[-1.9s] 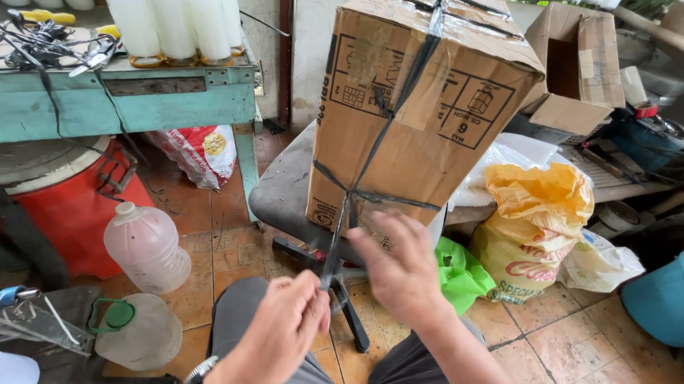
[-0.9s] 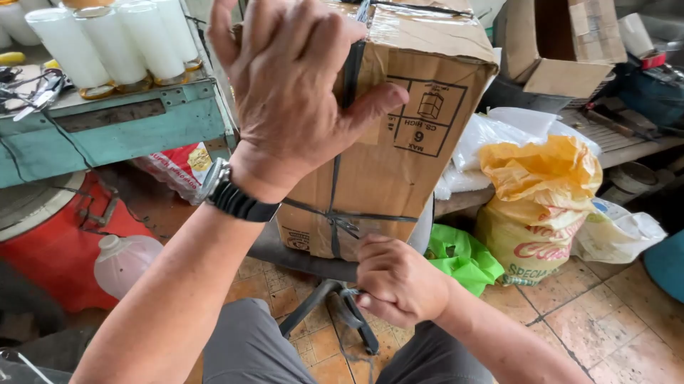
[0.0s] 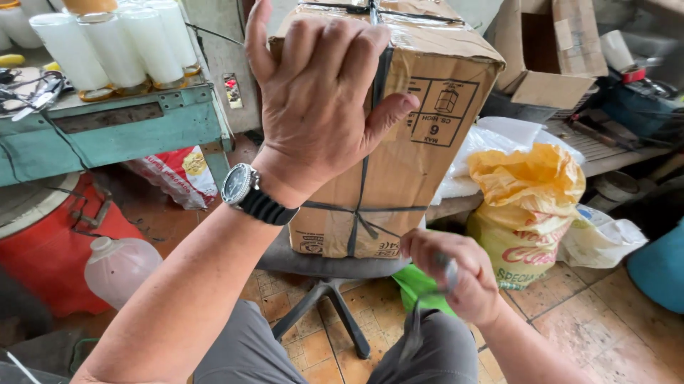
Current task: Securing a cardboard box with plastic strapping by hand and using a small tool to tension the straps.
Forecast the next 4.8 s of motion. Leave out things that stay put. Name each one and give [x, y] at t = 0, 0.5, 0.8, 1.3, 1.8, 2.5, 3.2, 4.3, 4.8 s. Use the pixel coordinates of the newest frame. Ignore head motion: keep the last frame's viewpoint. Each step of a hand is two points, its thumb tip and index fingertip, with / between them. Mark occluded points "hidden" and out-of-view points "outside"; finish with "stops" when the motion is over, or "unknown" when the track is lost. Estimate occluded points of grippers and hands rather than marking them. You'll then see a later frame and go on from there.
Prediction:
taped brown cardboard box: [387, 144] [397, 135] [392, 123] [392, 117] [379, 115] [379, 115] [379, 115] [379, 123] [391, 120]
black plastic strap: [398, 237] [445, 218] [454, 212] [455, 222] [438, 236] [443, 194] [414, 202] [428, 205] [421, 213]
left hand: [421, 101]/[377, 37] [394, 123]/[400, 107] [378, 217]/[374, 214] [395, 208]/[391, 217] [405, 232]/[409, 235] [434, 206]/[427, 205] [215, 123]/[227, 113] [276, 123]/[277, 107] [266, 84]/[279, 60]
right hand: [450, 266]/[443, 280] [458, 204]/[471, 225] [483, 203]/[475, 235] [498, 211]/[480, 246] [475, 260]/[447, 273] [391, 207]/[384, 199] [418, 206]/[409, 210] [487, 185]/[477, 197] [462, 145]/[452, 136]

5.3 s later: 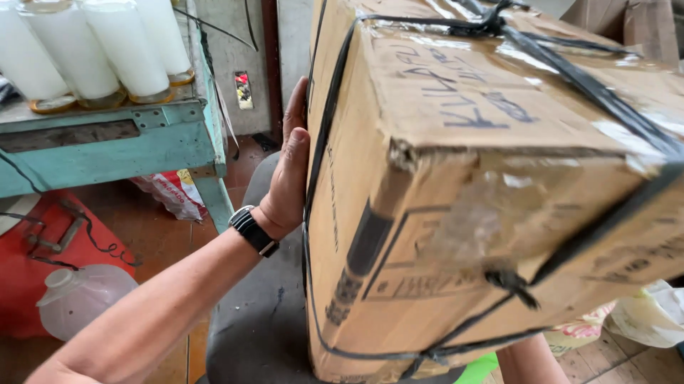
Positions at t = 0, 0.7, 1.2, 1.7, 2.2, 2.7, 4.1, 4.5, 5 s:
taped brown cardboard box: [470, 187] [478, 184] [457, 230] stops
black plastic strap: [470, 343] [468, 340] outside outside outside outside outside outside outside
left hand: [298, 133]/[303, 82] [322, 129]/[324, 82] [189, 340]/[192, 273] outside outside outside outside outside outside
right hand: [492, 230]/[484, 217] [573, 296]/[563, 265] outside outside outside outside outside outside outside

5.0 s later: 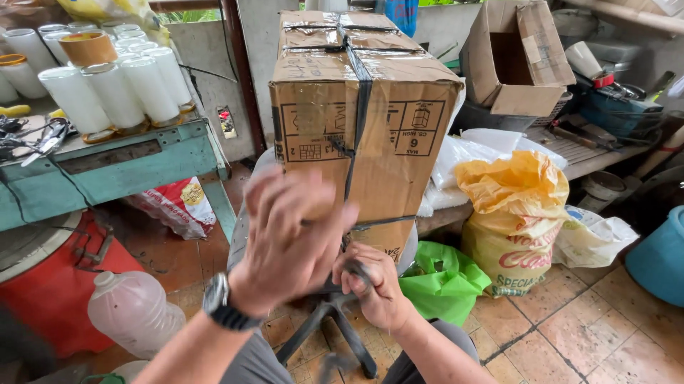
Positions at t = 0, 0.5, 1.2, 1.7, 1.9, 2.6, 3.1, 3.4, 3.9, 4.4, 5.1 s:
taped brown cardboard box: [358, 133] [371, 138] [380, 135] [382, 146] [389, 147] [390, 142] [385, 141] [370, 142] [370, 152] [368, 157] [366, 167]
black plastic strap: [353, 261] [368, 231] [418, 212] [431, 195] [440, 193] [440, 197] [436, 200] [421, 212] [426, 212] [423, 210] [416, 211]
left hand: [341, 220]/[354, 209] [382, 115]/[368, 77] [409, 134]/[376, 76] [410, 120]/[409, 74] [408, 142]/[418, 121] [412, 212]/[409, 212] [406, 224]/[410, 220] [387, 237]/[386, 236] [389, 229]/[389, 233] [386, 220]/[385, 226] [383, 217]/[377, 226]
right hand: [357, 277]/[348, 286] [397, 252]/[386, 250] [423, 225]/[425, 225] [447, 195]/[440, 221] [450, 196]/[442, 222] [453, 174]/[434, 184] [449, 181]/[430, 194] [440, 190]/[418, 202] stops

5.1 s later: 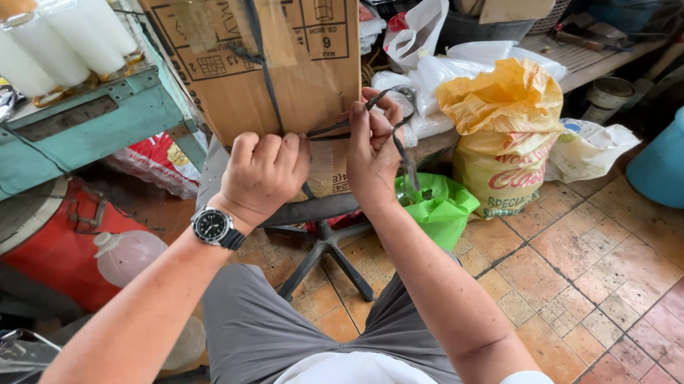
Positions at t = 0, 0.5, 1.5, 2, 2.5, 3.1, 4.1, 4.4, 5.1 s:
taped brown cardboard box: [267, 80] [263, 79] [264, 58] stops
black plastic strap: [340, 126] [336, 125] [334, 134] [332, 131] [328, 137] [327, 145] [189, 150] [207, 134] [272, 147]
left hand: [302, 135]/[299, 147] [293, 140]/[291, 151] [294, 149]/[293, 157] [302, 147]/[298, 154] [298, 160]/[299, 161] [313, 158]/[300, 169] [34, 143]/[86, 154] [115, 132]/[132, 129] [268, 142]/[264, 137]
right hand: [359, 104]/[340, 117] [354, 105]/[337, 119] [348, 116]/[341, 136] [342, 110]/[335, 134] [328, 109]/[335, 126] [335, 126]/[339, 142] [274, 155]/[279, 156] [270, 141]/[276, 149] [274, 137]/[277, 145]

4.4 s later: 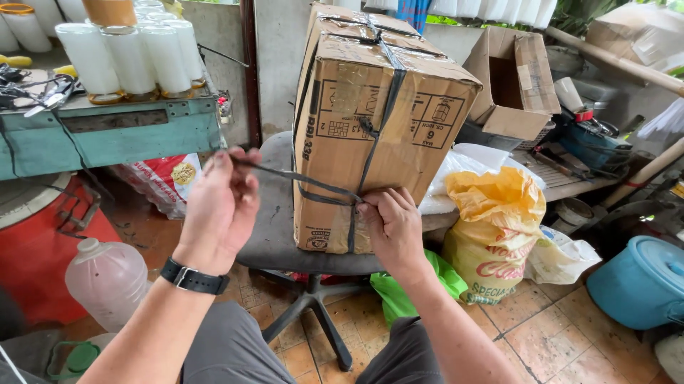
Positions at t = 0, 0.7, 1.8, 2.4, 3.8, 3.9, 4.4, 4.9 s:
black plastic strap: [308, 180] [357, 204] [361, 203] [371, 197] [361, 205] [359, 209] [351, 260] [339, 263]
left hand: [224, 158]/[243, 160] [351, 198]/[350, 193] [354, 186]/[354, 185] [364, 199]/[365, 188] [349, 212]/[342, 215] [348, 222]/[343, 231] [322, 348]/[316, 376] [307, 353]/[284, 380]
right hand: [362, 200]/[362, 207] [364, 197]/[364, 203] [378, 200]/[364, 207] [381, 200]/[370, 210] [378, 197]/[370, 199] [380, 197]/[371, 202] [371, 200]/[369, 211] [366, 202]/[366, 204]

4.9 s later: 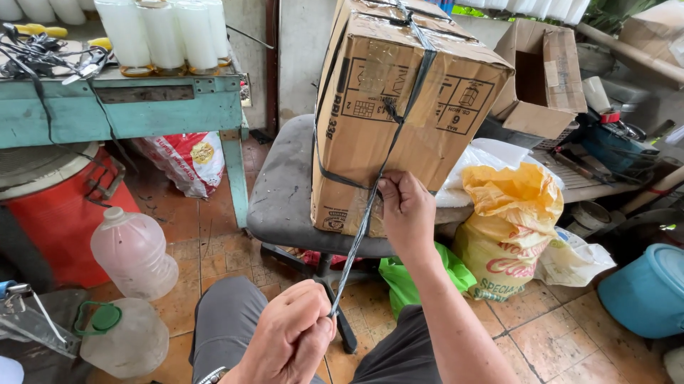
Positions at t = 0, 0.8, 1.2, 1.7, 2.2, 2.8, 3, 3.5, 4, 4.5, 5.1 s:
black plastic strap: [358, 237] [358, 238] [353, 241] [363, 238] [356, 261] [396, 197] [399, 195] [399, 201] [392, 215] [377, 200] [374, 197]
left hand: [325, 315]/[304, 337] [324, 319]/[307, 341] [311, 330]/[307, 343] [338, 339]/[330, 350] [324, 339]/[302, 353] [381, 184]/[383, 193] [384, 186]/[387, 193] [380, 174]/[385, 191] [388, 202]/[394, 198] [369, 214]/[369, 218] [364, 209]/[365, 217]
right hand: [386, 182]/[385, 184] [383, 189]/[382, 194] [387, 190]/[380, 190] [382, 195]/[382, 191] [368, 259]/[370, 247] [394, 242]/[406, 252] [405, 235]/[407, 247] [411, 224]/[415, 250] [395, 290]/[392, 295] [409, 294]/[397, 274] [388, 196]/[392, 200]

